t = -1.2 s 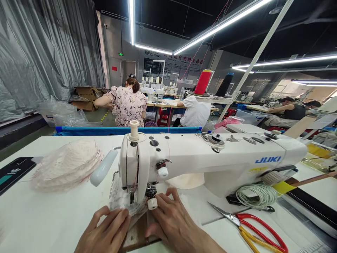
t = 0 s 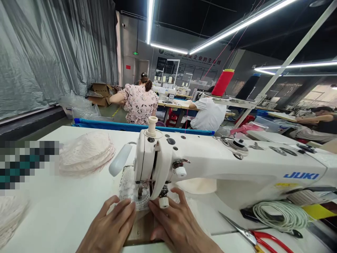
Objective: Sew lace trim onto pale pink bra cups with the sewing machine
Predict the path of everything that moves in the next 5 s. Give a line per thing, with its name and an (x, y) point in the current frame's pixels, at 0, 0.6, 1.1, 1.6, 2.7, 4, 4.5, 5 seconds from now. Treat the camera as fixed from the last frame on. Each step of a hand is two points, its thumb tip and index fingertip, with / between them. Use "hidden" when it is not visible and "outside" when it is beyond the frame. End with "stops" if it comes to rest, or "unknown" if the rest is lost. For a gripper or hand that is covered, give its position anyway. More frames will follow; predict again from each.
white lace bra cup piece: (132, 192) (111, 194) outside hidden hidden (115, 212) (118, 186) (117, 186)
left hand: (131, 219)/(141, 211) (120, 204)/(126, 190) outside unknown
right hand: (147, 231)/(149, 204) (147, 228)/(149, 210) outside unknown

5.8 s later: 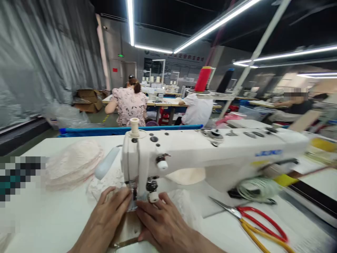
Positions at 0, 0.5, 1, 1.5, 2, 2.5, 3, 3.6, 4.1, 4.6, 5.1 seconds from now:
white lace bra cup piece: (108, 186) (128, 196) (153, 209) (183, 224) (209, 219) stops
white lace bra cup piece: (185, 205) (172, 209) (219, 205) outside outside outside outside outside outside outside (127, 239)
right hand: (131, 237)/(137, 215) outside/(169, 237) (257, 213)/(244, 213) outside outside (159, 230)/(163, 231) outside outside unknown

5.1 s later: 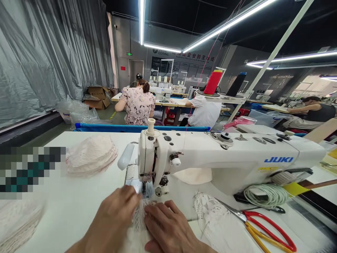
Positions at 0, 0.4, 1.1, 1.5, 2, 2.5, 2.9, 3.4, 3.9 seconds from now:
white lace bra cup piece: (139, 225) (140, 212) (138, 198) (138, 196) (139, 195) (139, 197) (138, 191) (136, 182) (137, 184)
left hand: (131, 202)/(141, 203) (137, 194)/(138, 204) (137, 210)/(143, 219) (136, 203)/(140, 211) (136, 213)/(141, 214) (137, 213)/(141, 217) (142, 211)/(147, 209) (142, 200)/(149, 192) (140, 206)/(148, 202)
right hand: (144, 245)/(146, 223) (148, 212)/(148, 199) (147, 223)/(150, 214) (154, 204)/(149, 208) (153, 216)/(148, 221) (150, 219)/(146, 225) (147, 241)/(148, 214) (145, 227)/(152, 200) (152, 228)/(149, 206)

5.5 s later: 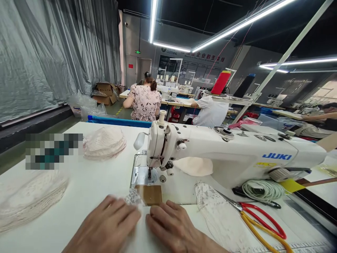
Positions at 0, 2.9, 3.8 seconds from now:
white lace bra cup piece: (132, 214) (134, 171) hidden
left hand: (125, 214)/(143, 217) (150, 186)/(154, 189) unknown
right hand: (155, 226)/(150, 223) (159, 205)/(154, 193) (156, 212)/(154, 190)

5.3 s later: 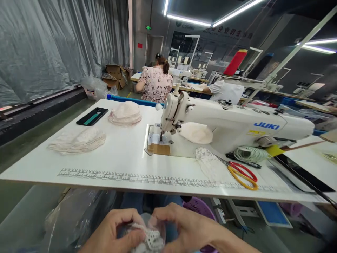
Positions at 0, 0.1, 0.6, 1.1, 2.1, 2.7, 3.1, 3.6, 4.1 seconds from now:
white lace bra cup piece: (145, 238) (144, 247) outside outside (152, 235) (157, 235) (151, 251) (153, 248) (151, 223)
left hand: (147, 230)/(139, 243) (153, 237)/(145, 244) (157, 248)/outside (159, 250)/outside outside/(164, 252) outside (158, 234)/(156, 241) (157, 232)/(153, 249) (152, 203)/(149, 213)
right hand: outside/(157, 243) outside/(160, 243) outside/(160, 251) outside/(169, 251) (175, 240)/(174, 248) (175, 243)/(166, 242) (161, 237)/(164, 241) (161, 241)/(163, 242) (161, 210)/(164, 215)

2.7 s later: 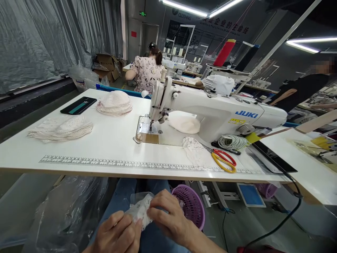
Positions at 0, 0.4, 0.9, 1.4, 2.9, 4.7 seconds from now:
white lace bra cup piece: (197, 153) (197, 153) (197, 153) (197, 153) (197, 153) (187, 142)
white lace bra cup piece: (140, 209) (135, 224) (136, 222) (133, 200) (144, 127) (148, 120)
left hand: (138, 234)/(143, 226) (141, 211)/(140, 216) (141, 208)/(137, 223) (136, 183)/(133, 192) (147, 128)/(152, 130) (154, 127)/(157, 132)
right hand: (155, 214)/(147, 215) (144, 212)/(147, 216) (144, 215)/(146, 217) (144, 189)/(146, 192) (156, 135)/(153, 133) (183, 141)/(182, 142)

